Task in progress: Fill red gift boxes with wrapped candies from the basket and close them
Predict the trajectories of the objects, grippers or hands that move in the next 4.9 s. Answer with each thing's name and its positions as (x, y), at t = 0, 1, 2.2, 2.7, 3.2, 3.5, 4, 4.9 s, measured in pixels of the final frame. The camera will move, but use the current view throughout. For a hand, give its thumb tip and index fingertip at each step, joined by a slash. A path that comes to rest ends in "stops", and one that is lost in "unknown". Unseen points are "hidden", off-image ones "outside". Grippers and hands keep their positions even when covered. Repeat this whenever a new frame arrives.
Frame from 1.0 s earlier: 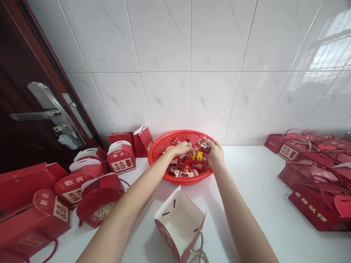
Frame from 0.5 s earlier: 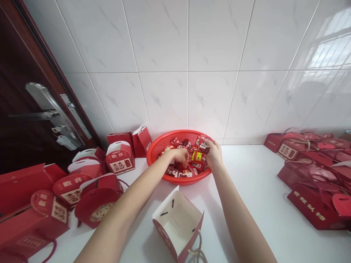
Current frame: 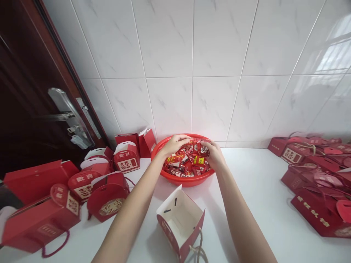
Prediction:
red gift box with tan rope handles: (180, 225) (183, 227) hidden (184, 233) (185, 231) (184, 229) (185, 219) (185, 218)
handful of red wrapped candies: (203, 149) (180, 181) (177, 200) (171, 241) (171, 241) (171, 241) (171, 241) hidden
left hand: (194, 139)/(193, 144) (171, 208)/(166, 205) unknown
right hand: (200, 141)/(201, 141) (177, 191)/(180, 189) (173, 212)/(159, 209) (175, 211)/(164, 209) (185, 216)/(176, 212) (195, 230)/(191, 235) (194, 210)/(189, 195) (190, 212)/(189, 193)

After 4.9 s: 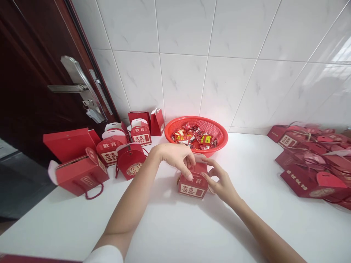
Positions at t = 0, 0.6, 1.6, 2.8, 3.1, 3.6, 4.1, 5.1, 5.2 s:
red gift box with tan rope handles: (193, 182) (192, 182) (192, 182) (193, 182) (194, 183) (203, 174) (199, 166) (218, 165) (219, 165)
left hand: (191, 184)/(192, 172) (194, 180)/(184, 172) (188, 175)/(185, 166) (192, 170)/(188, 167) (190, 169)/(194, 163) (199, 139)/(201, 135) (205, 136)/(212, 127) (217, 157)/(211, 150) (216, 158)/(210, 154)
right hand: (202, 172)/(201, 161) (205, 170)/(208, 159) (202, 174)/(201, 174) (221, 165)/(213, 158) (226, 162)/(220, 158) (212, 151)/(208, 148) (199, 139)/(199, 129) (219, 135)/(217, 125) (218, 137)/(215, 127)

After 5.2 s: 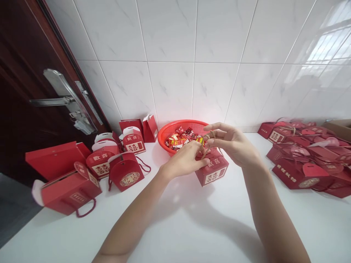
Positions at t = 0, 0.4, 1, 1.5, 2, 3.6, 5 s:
red gift box with tan rope handles: (212, 167) (211, 177) (211, 175) (237, 162) (260, 150) (265, 155) (265, 155)
round-topped red gift box with gold emblem: (126, 172) (126, 172) (126, 172) (126, 172) (126, 172) (126, 172) (171, 183)
left hand: (209, 160)/(202, 157) (208, 174)/(198, 170) (208, 176)/(198, 174) (221, 216)/(213, 211) (236, 252)/(232, 249) (190, 174)/(189, 175) (170, 177)/(172, 177)
right hand: (207, 141)/(205, 131) (202, 157)/(196, 147) (218, 153)/(209, 153) (244, 133)/(241, 128) (270, 133)/(270, 130) (229, 124)/(231, 124) unknown

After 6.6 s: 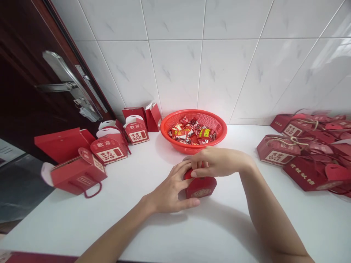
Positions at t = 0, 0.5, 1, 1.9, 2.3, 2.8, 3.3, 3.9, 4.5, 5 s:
round-topped red gift box with gold emblem: (200, 183) (199, 177) (195, 177) (196, 175) (198, 175) (197, 175) (192, 173) stops
left hand: (200, 204)/(206, 179) (199, 190)/(205, 174) (199, 187)/(199, 170) (180, 172)/(187, 171) (191, 180)/(187, 160) (190, 176)/(188, 161) (179, 138)/(181, 138) (183, 126)/(189, 125) unknown

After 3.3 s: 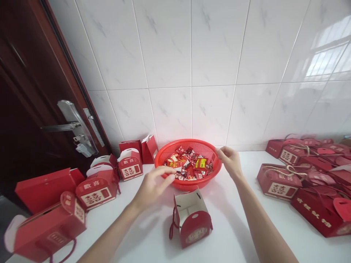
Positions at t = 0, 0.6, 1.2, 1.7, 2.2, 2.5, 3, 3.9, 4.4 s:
left hand: (174, 175)/(176, 174) (180, 156)/(186, 154) unknown
right hand: (215, 148)/(218, 156) (218, 163)/(218, 169) (216, 166)/(213, 168) stops

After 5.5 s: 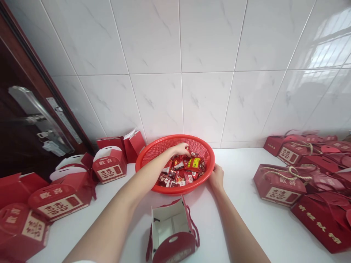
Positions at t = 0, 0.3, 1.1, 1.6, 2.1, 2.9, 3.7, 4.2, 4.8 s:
left hand: (176, 168)/(176, 160) (174, 170)/(175, 162) (186, 163)/(185, 158) (198, 142)/(198, 141) (198, 134)/(194, 138) (180, 169)/(176, 160) (177, 147)/(178, 143) (197, 155)/(195, 156) (190, 140)/(190, 146)
right hand: (207, 166)/(204, 168) (207, 166)/(205, 169) (207, 166)/(204, 168) (215, 158)/(213, 166) (182, 151)/(187, 137) (193, 145)/(197, 144) (192, 141)/(194, 141) (191, 141)/(193, 144) (197, 139)/(199, 143)

